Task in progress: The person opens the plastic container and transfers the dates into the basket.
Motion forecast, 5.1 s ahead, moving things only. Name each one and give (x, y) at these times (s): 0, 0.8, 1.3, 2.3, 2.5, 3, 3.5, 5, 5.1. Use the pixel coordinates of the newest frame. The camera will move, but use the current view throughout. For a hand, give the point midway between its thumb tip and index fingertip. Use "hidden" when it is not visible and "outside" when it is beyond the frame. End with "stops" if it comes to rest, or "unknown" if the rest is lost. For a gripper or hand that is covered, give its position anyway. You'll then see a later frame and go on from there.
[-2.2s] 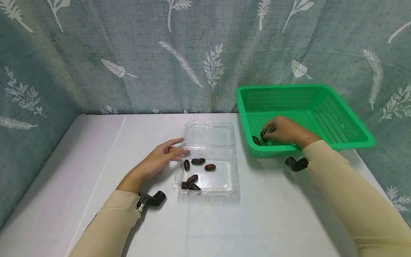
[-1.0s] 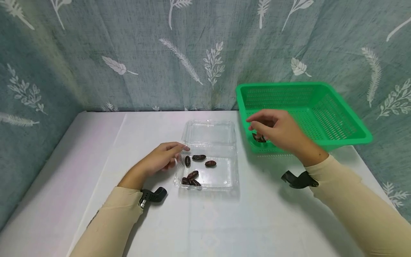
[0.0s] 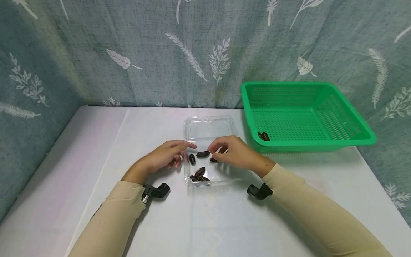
dark brown date: (215, 159) (217, 159) (215, 158) (257, 124) (270, 117) (278, 116) (265, 134) hidden hidden
right hand: (206, 154) (209, 158) (207, 157) (250, 124) (263, 117) (270, 116) (259, 131) (225, 139) (218, 146)

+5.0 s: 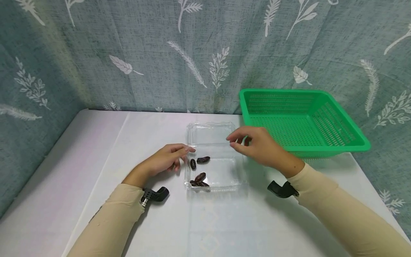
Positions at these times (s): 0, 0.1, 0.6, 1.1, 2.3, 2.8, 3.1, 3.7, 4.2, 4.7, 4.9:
dark brown date: (200, 177) (200, 177) (200, 177) (200, 177) (201, 171) (223, 137) (245, 116) (265, 118) (258, 136) (260, 139) (258, 140)
right hand: (224, 143) (217, 149) (198, 167) (194, 178) (196, 171) (218, 138) (240, 118) (258, 119) (252, 134) (250, 137) (250, 131)

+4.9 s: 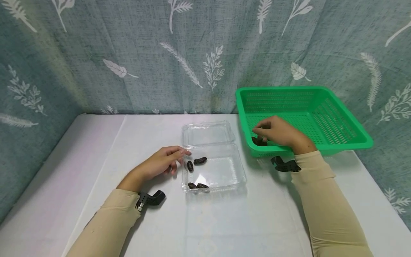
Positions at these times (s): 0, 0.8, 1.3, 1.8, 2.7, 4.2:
right hand: (247, 131) (220, 129) (202, 151) (193, 172) (192, 186) (202, 187)

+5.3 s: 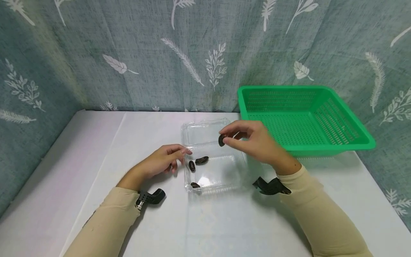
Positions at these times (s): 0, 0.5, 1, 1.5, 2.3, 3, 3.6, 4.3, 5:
dark brown date: (222, 140) (261, 105) (275, 110) (266, 130) (253, 131) stops
right hand: (217, 138) (257, 104) (270, 107) (260, 126) (259, 129) (239, 121) (208, 149) (189, 179) (188, 186)

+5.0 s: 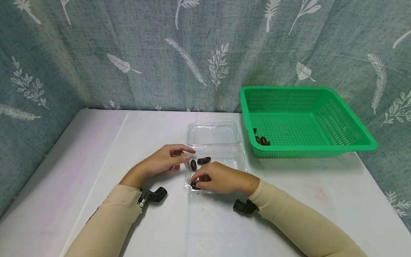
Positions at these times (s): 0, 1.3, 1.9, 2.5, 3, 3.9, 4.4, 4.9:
dark brown date: (195, 186) (198, 186) (198, 186) (205, 165) (249, 125) (272, 133) (270, 140) (270, 140)
right hand: (190, 184) (192, 183) (195, 187) (201, 165) (243, 126) (264, 132) (263, 138) (256, 125)

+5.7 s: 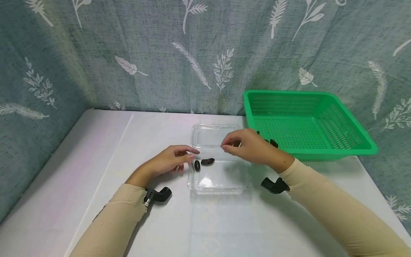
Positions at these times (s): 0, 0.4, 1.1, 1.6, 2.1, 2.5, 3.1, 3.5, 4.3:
dark brown date: (207, 161) (207, 161) (207, 160) (209, 161) (212, 164) (213, 162) (230, 150) (247, 142) (277, 128)
right hand: (217, 149) (207, 158) (204, 163) (203, 163) (205, 167) (206, 164) (224, 153) (241, 144) (270, 130)

